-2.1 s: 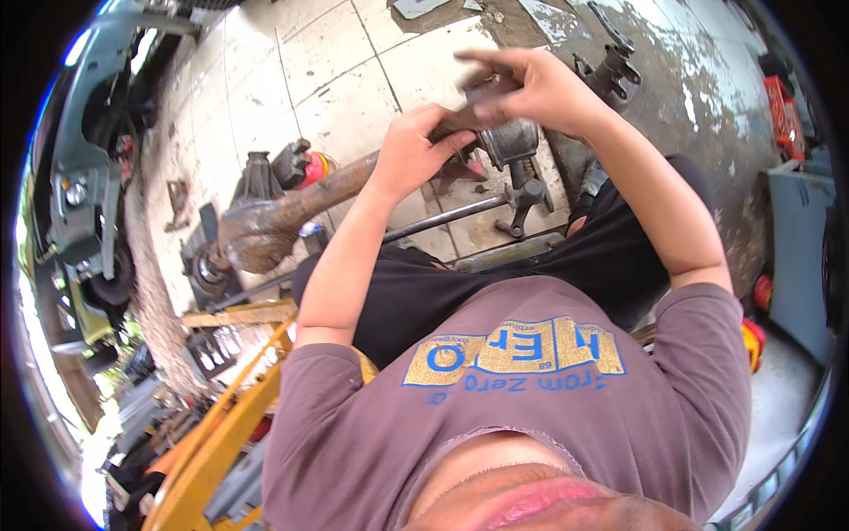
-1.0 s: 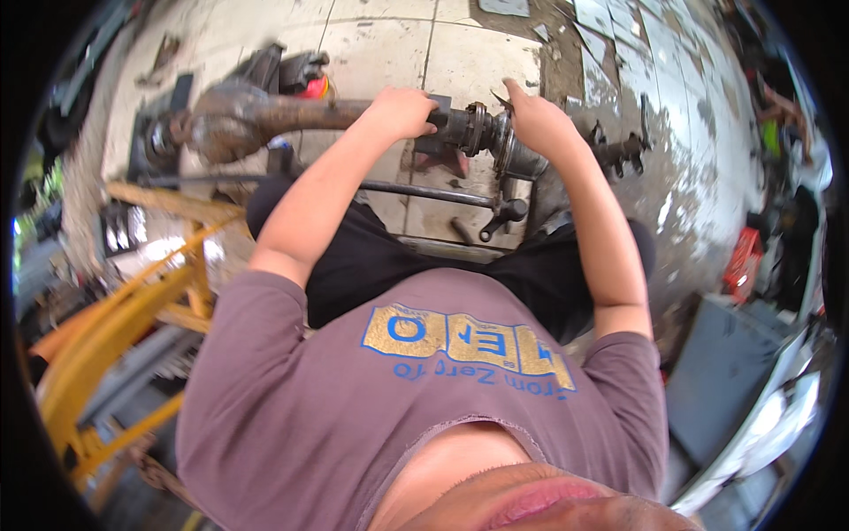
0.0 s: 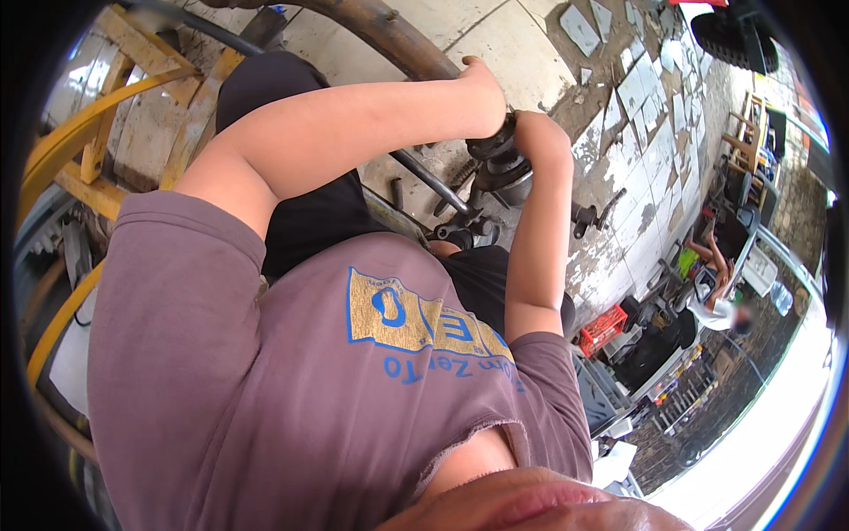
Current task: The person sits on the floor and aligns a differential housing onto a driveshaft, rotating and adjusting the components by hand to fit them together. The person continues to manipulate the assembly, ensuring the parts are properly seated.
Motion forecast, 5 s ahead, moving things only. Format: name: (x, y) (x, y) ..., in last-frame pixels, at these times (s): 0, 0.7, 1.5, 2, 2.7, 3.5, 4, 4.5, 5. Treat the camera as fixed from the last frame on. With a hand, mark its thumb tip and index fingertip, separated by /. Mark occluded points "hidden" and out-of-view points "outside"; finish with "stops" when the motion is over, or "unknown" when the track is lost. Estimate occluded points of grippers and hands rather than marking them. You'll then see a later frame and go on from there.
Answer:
left hand: (459, 123)/(468, 107) (457, 128)/(465, 108) (454, 120)/(468, 107) (461, 118)/(467, 107) (461, 63)/(452, 60) (453, 56)/(446, 55) stops
right hand: (520, 124)/(517, 124) (518, 131)/(514, 131) (513, 127)/(509, 128) (515, 130)/(511, 129) (496, 108)/(491, 78) (482, 126)/(486, 92) (471, 126)/(479, 88) (475, 125)/(490, 93) (472, 127)/(484, 87)

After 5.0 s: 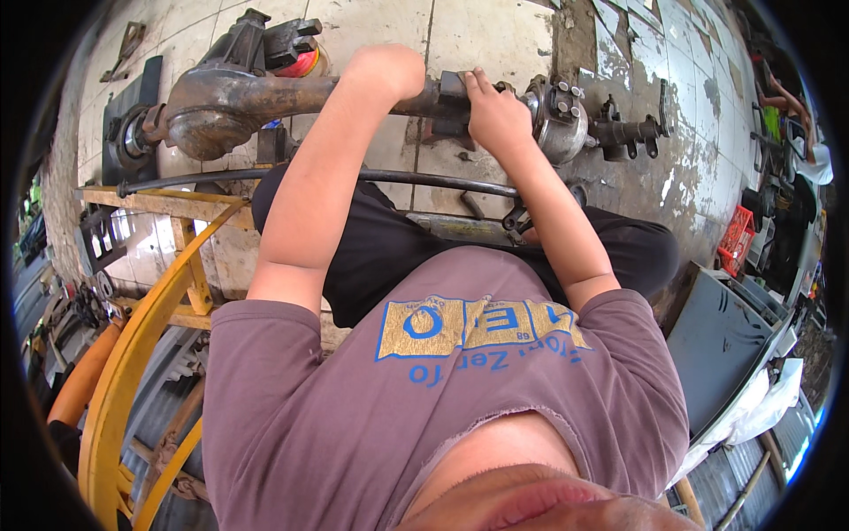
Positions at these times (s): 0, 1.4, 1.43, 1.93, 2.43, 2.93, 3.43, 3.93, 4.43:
left hand: (413, 78)/(402, 79) (428, 84)/(403, 79) (428, 83)/(402, 78) (421, 80)/(403, 77) (418, 78)/(402, 77) (419, 84)/(402, 81) (423, 84)/(407, 79) (426, 92)/(412, 80) (420, 93)/(409, 75)
right hand: (476, 119)/(460, 80) (473, 118)/(460, 79) (473, 120)/(459, 80) (465, 133)/(447, 93) (479, 112)/(469, 80) (479, 126)/(464, 87) (474, 122)/(465, 88) (458, 116)/(453, 82) (475, 139)/(449, 114)

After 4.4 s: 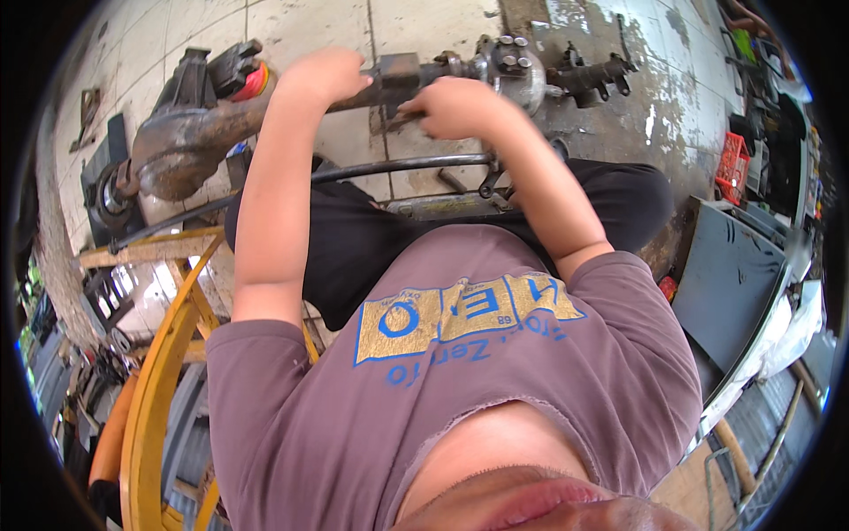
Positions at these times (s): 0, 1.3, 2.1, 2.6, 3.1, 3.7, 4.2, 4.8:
wooden-handled wire brush: hidden hidden hidden (512, 125) (564, 6) (441, 37) (439, 40) (430, 58)
small piece of brown sandpaper: (403, 118) (579, 95) hidden hidden hidden hidden hidden hidden
left hand: (364, 81)/(352, 67) (395, 96)/(396, 64) (372, 105)/(369, 70) (387, 132)/(380, 104) (378, 96)/(367, 83) (364, 125)/(367, 83) stops
right hand: (429, 113)/(399, 95) (587, 76)/(586, 75) (494, 138)/(498, 136) (520, 138)/(520, 129) (584, 38)/(585, 13) (472, 55)/(453, 30) (484, 69)/(467, 40) (479, 84)/(452, 54)

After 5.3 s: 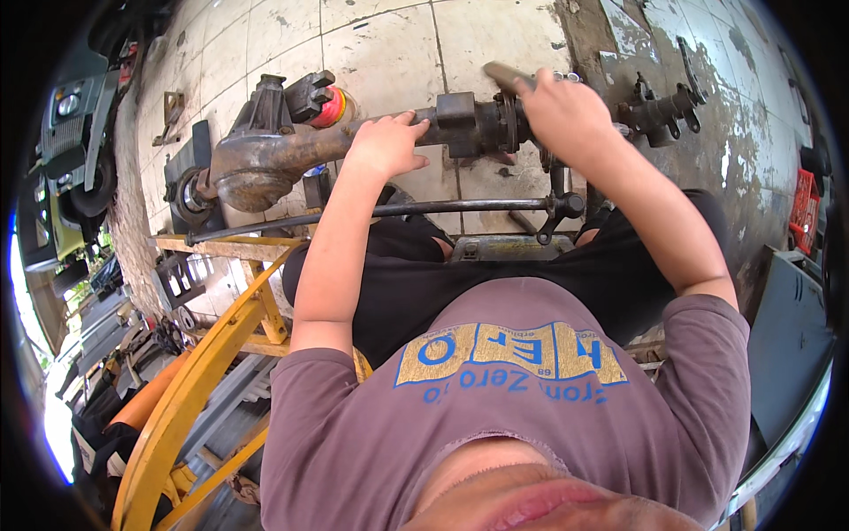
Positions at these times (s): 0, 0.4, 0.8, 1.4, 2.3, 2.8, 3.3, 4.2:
wooden-handled wire brush: (509, 80) (468, 106) (474, 84) (489, 84) (477, 80) (471, 87) (483, 105) (478, 88)
right hand: (547, 108)/(517, 80) (527, 129)/(496, 103) (522, 119)/(491, 87) (511, 116)/(495, 87) (513, 105)/(492, 79) (527, 109)/(496, 81) (540, 117)/(515, 92) (529, 119)/(503, 91)

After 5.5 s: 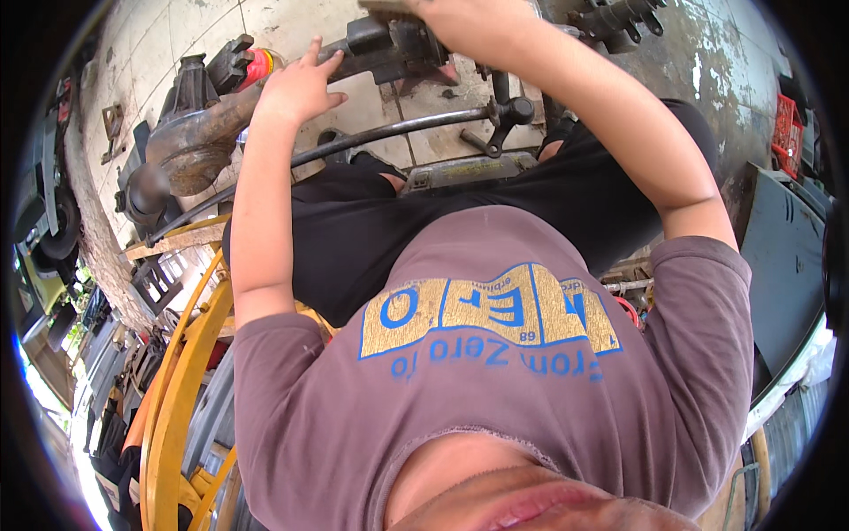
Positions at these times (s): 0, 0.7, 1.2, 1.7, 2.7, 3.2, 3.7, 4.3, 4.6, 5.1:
small piece of brown sandpaper: hidden hidden hidden hidden outside outside outside (556, 4) outside (530, 0)
left hand: (336, 99)/(338, 54) (365, 87)/(354, 41) (364, 76)/(361, 40) (365, 45)/(355, 54) outside (369, 22)/(350, 13) (376, 45)/(365, 20) (383, 45)/(375, 21) (368, 42)/(359, 17) (367, 41)/(355, 16)
right hand: (448, 28)/(446, 11) (605, 55)/(600, 51) (534, 79)/(541, 73) (522, 73)/(533, 59) outside (516, 8)/(465, 1) (599, 22)/outside (567, 8)/outside (562, 9)/outside (560, 25)/outside

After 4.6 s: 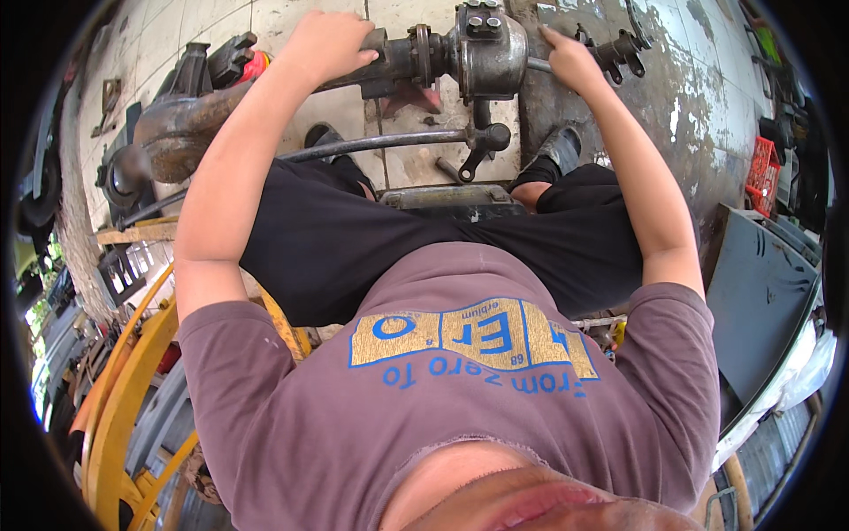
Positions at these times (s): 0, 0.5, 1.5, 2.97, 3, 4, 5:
small piece of brown sandpaper: (545, 33) (524, 36) (540, 14) hidden hidden (523, 74) (506, 54)
left hand: (366, 54)/(362, 29) (365, 53)/(359, 27) (360, 48)/(347, 26) (353, 137)/(342, 107) (358, 137)/(348, 106) (431, 110)/(425, 92) (442, 124)/(445, 88)
right hand: (553, 47)/(532, 20) (549, 63)/(522, 34) (554, 44)/(539, 12) (514, 75)/(507, 44) (513, 75)/(509, 41) (518, 88)/(519, 63) (502, 84)/(509, 57)

